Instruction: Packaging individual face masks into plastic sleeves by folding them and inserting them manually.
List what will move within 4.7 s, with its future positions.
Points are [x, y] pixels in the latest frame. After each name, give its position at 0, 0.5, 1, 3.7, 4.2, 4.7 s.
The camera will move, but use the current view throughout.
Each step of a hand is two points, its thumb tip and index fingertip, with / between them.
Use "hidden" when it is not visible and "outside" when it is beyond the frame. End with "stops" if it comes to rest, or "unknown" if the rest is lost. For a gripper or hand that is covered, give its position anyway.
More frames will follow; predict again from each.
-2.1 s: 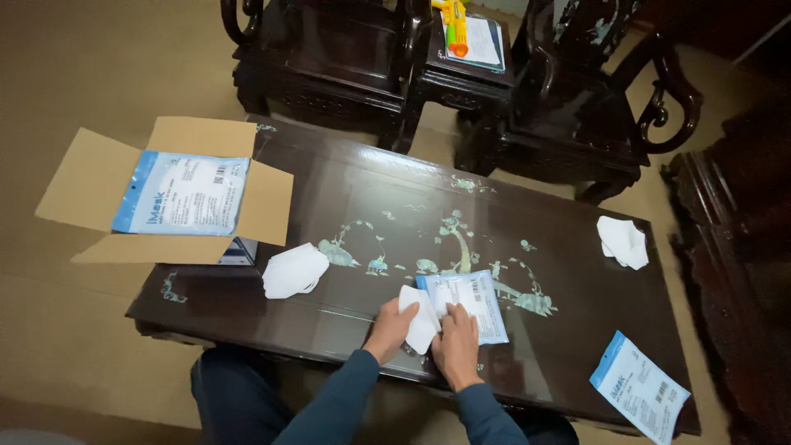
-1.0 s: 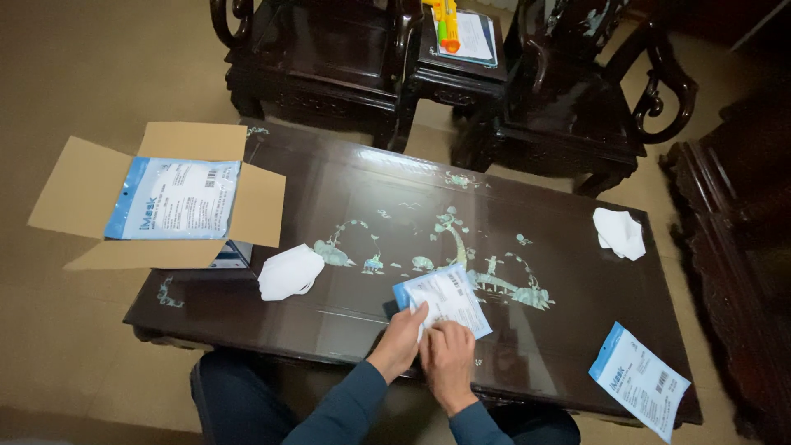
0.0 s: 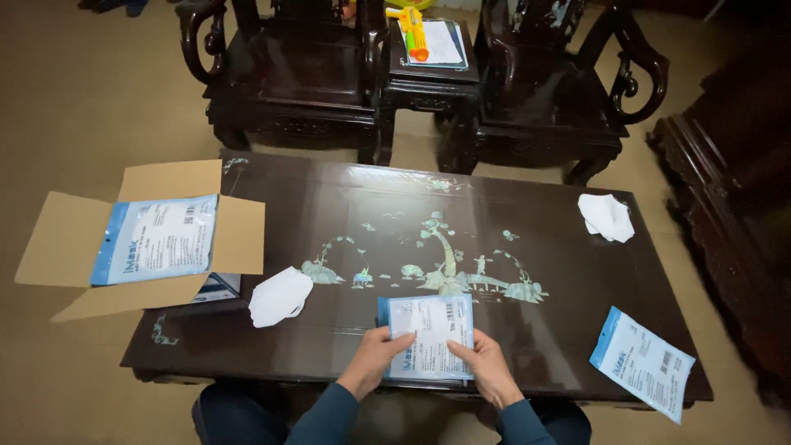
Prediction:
blue and white plastic mask sleeve: [425, 336] [424, 335] [422, 348] hidden [453, 292] [453, 292]
left hand: [414, 336]/[414, 340] [403, 329]/[367, 301] [399, 331]/[402, 336] unknown
right hand: [448, 344]/[446, 332] [443, 344]/[444, 332] [461, 312]/[450, 323] unknown

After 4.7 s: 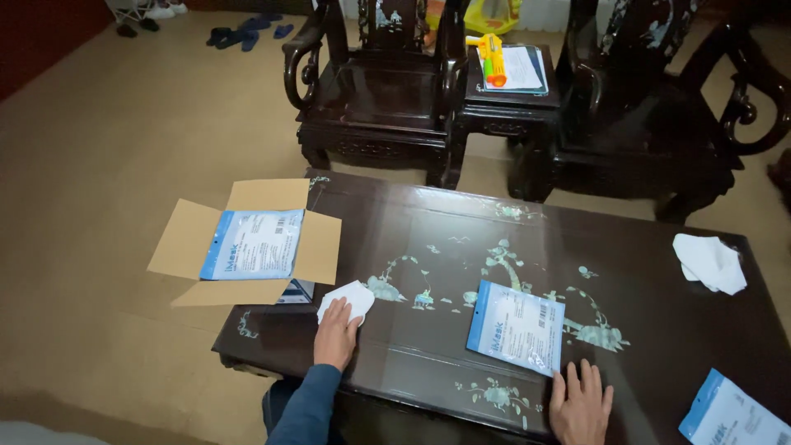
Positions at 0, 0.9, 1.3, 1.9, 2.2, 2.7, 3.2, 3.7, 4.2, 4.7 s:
blue and white plastic mask sleeve: [515, 326] [515, 326] [515, 326] [515, 326] [515, 326] [514, 326] [511, 334] [514, 339] [512, 337] [500, 343]
white face mask: [346, 302] [414, 319] [454, 371] [452, 382] [452, 382] [433, 359] [448, 347] [455, 346] [469, 351] [462, 352]
left hand: [358, 318]/[351, 305] [406, 316]/[403, 319] [442, 355]/[442, 343] [446, 368]/[447, 351] [449, 365]/[444, 366] [433, 347]/[436, 347] [449, 334]/[453, 342] [456, 333]/[460, 341] [471, 341]/[475, 343] [468, 344]/[471, 355]
right hand: [557, 378]/[570, 365] [493, 354]/[477, 367] [452, 359]/[451, 359] [460, 369]/[464, 362] [462, 372]/[466, 378] [492, 325]/[506, 318] [476, 349]/[489, 347] [486, 356]/[490, 357] [493, 361]/[494, 361] [479, 370]/[482, 368]

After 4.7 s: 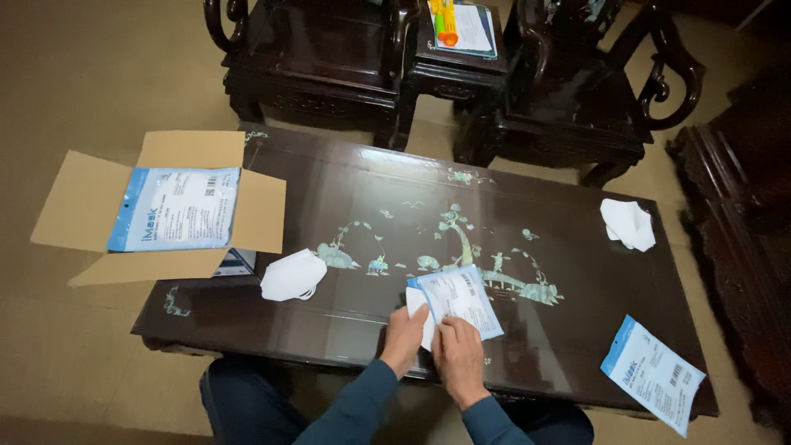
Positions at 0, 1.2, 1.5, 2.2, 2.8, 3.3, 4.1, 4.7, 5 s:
blue and white plastic mask sleeve: [456, 305] [444, 324] [447, 325] [439, 318] [459, 317] [445, 313] [468, 287] [475, 291] [475, 291]
white face mask: [293, 274] [293, 274] [293, 274] [293, 274] [293, 274] [293, 274] [293, 274] [290, 275] [350, 271]
left hand: [426, 308]/[428, 318] [428, 320]/[427, 318] [434, 325]/[432, 314] [427, 310]/[421, 302] [441, 313]/[425, 290] [424, 304]/[427, 296] [350, 287]/[333, 262] [299, 285]/[302, 275] [338, 265]/[330, 283]
right hand: [436, 332]/[439, 330] [469, 331]/[465, 323] [467, 333]/[463, 322] [465, 333]/[493, 299] [462, 331]/[462, 324] [472, 321]/[480, 300] [470, 313]/[480, 292] [476, 317]/[482, 298] [444, 319]/[444, 310]

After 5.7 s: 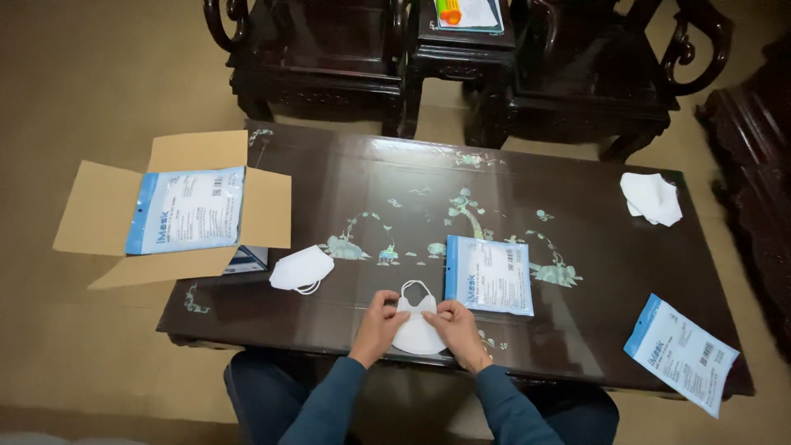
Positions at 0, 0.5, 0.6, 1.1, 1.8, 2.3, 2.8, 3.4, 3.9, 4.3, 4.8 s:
blue and white plastic mask sleeve: [488, 276] [488, 276] [488, 276] [488, 276] [491, 275] [479, 279] [469, 284] [441, 303] [452, 310] [451, 311] [445, 319]
white face mask: [418, 329] [418, 337] [419, 339] [414, 322] [412, 309] [437, 301] [438, 298] hidden hidden hidden hidden
left hand: [407, 313]/[399, 301] [411, 327]/[413, 311] [415, 327]/[416, 314] [413, 312]/[419, 303] [407, 294]/[411, 299] [433, 292]/[436, 297] [438, 287]/[435, 301] [445, 301]/[443, 309] [438, 303]/[439, 306] [435, 308]/[432, 297] [437, 319]/[416, 309]
right hand: [426, 313]/[439, 317] [424, 326]/[426, 309] [427, 326]/[424, 318] [433, 320]/[432, 324] [463, 286]/[473, 286] [470, 301]/[471, 305] [455, 307]/[456, 315] [456, 321]/[460, 314] [476, 318]/[472, 306] [470, 321]/[471, 305] [467, 316]/[475, 297]

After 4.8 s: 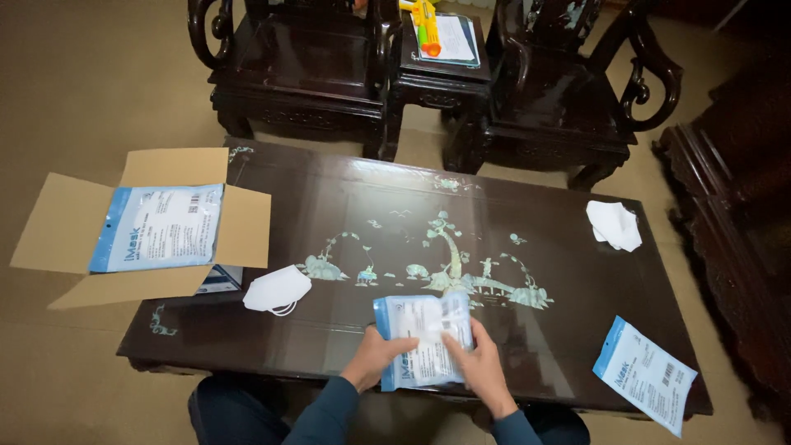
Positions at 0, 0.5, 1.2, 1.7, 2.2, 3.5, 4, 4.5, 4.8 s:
blue and white plastic mask sleeve: [424, 340] [440, 321] [429, 337] [427, 306] [440, 303] [481, 296] stops
white face mask: [277, 288] [277, 288] [277, 288] [277, 288] [277, 288] hidden hidden [385, 283] [395, 299]
left hand: [416, 340]/[395, 331] [420, 326]/[420, 303] [409, 324]/[411, 319] [423, 326]/[420, 298] [406, 331]/[399, 304] unknown
right hand: [445, 338]/[453, 318] [451, 341]/[446, 339] [458, 349]/[472, 314] [428, 321]/[435, 299] [439, 319]/[448, 296] unknown

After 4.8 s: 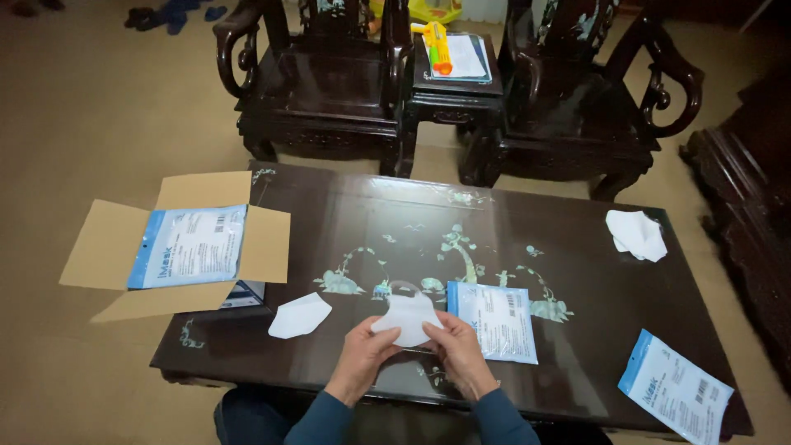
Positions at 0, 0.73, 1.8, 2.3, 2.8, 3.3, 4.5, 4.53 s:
blue and white plastic mask sleeve: [492, 321] [492, 321] [492, 321] [492, 321] [490, 324] [488, 323] [452, 344] [452, 345]
white face mask: [408, 319] [403, 356] [409, 366] [412, 348] [416, 336] [445, 331] hidden hidden
left hand: [396, 329]/[397, 321] [396, 325]/[374, 343] [407, 356]/[407, 351] [415, 346]/[420, 340] [421, 331]/[421, 329] [446, 329]/[450, 336] stops
right hand: [424, 327]/[421, 314] [420, 350]/[437, 354] [420, 360]/[419, 362] [431, 349]/[428, 354] [457, 330]/[473, 326] [478, 336]/[481, 337] [483, 351]/[481, 349] [483, 352]/[483, 353]

